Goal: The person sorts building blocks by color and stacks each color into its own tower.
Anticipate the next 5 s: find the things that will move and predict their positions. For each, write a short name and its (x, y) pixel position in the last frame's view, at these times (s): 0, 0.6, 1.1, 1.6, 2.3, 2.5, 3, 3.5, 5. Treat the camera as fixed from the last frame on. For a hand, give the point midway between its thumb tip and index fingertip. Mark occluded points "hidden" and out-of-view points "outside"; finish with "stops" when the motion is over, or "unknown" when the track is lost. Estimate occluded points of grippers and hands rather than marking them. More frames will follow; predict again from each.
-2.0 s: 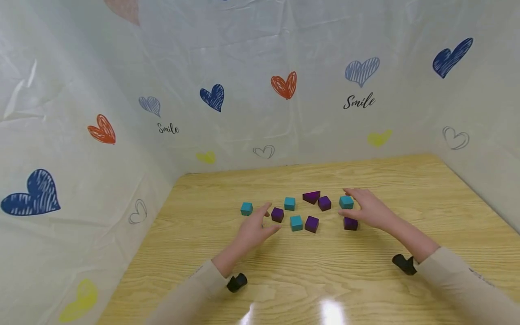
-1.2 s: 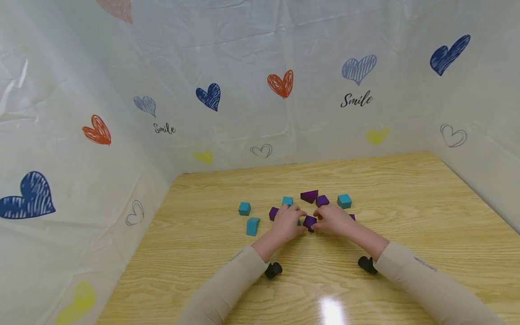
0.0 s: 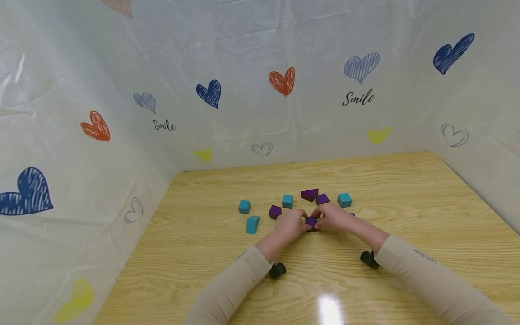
purple cube block: (311, 223) (312, 223) (313, 227) (313, 232) (308, 234) stops
purple cube block: (353, 215) (353, 215) (353, 215) (353, 215) (353, 215) (353, 215) (353, 215) (348, 219) (328, 233)
left hand: (307, 225) (308, 224) (310, 229) (310, 232) (304, 236) stops
right hand: (312, 224) (315, 225) (314, 228) (315, 231) (310, 234) (310, 234) (314, 230) (349, 219) (332, 228)

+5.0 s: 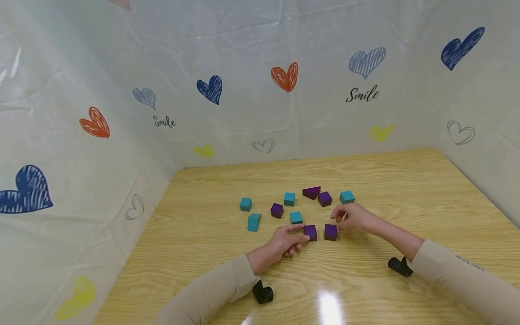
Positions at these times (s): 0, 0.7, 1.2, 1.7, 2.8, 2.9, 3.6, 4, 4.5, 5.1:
purple cube block: (331, 232) (329, 231) (320, 223) (315, 226) (310, 227) (312, 226) (323, 225) (322, 230) stops
right hand: (335, 227) (331, 234) (320, 226) (315, 228) (311, 229) (313, 228) (323, 229) (324, 233) stops

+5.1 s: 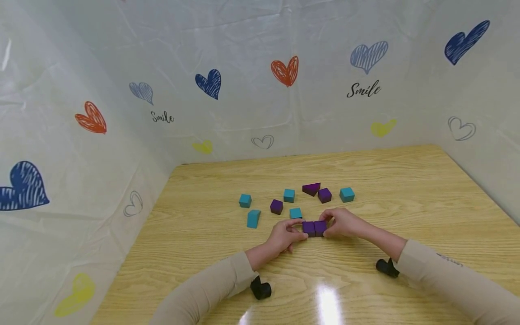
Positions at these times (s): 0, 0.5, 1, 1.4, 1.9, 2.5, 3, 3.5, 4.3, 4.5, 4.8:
purple cube block: (325, 195) (325, 195) (325, 195) (325, 195) (324, 196) (325, 197) (325, 208) (324, 218) (323, 223) stops
right hand: (322, 233) (324, 218) (326, 196) (325, 195) (325, 194) (326, 197) (326, 208) (324, 221) (323, 226) stops

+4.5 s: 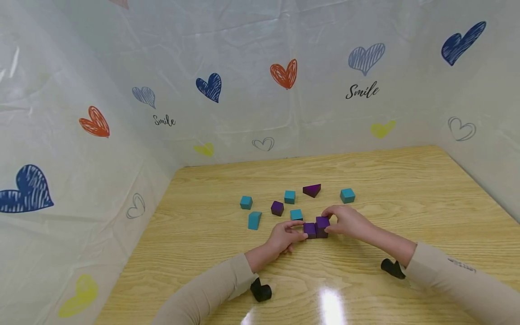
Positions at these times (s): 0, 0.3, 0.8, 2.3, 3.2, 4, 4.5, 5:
purple cube block: (277, 209) (277, 209) (277, 209) (277, 209) (277, 209) (277, 208) (280, 208) (288, 213)
left hand: (306, 231) (306, 231) (306, 231) (305, 230) (274, 205) (275, 210) (277, 211) (287, 215)

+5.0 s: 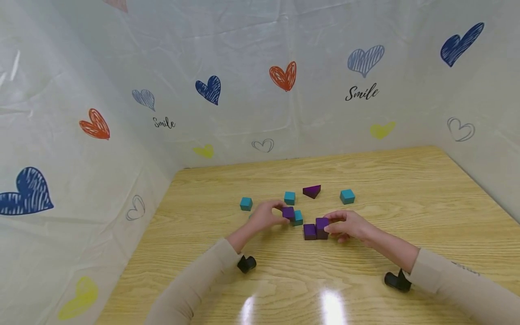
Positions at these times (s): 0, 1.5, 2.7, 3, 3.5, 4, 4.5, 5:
purple cube block: (288, 214) (308, 226) stops
left hand: (287, 216) (307, 229) (308, 229) (308, 229) (308, 228) stops

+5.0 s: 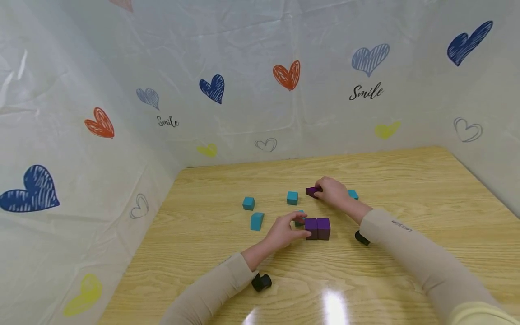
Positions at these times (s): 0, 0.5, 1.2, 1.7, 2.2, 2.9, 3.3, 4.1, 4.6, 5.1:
purple triangular block: (314, 191) (317, 199) (319, 200) (319, 197) (318, 201) (319, 210) (316, 218) stops
right hand: (314, 192) (315, 196) (318, 199) (318, 197) (318, 202) (318, 212) (316, 219) stops

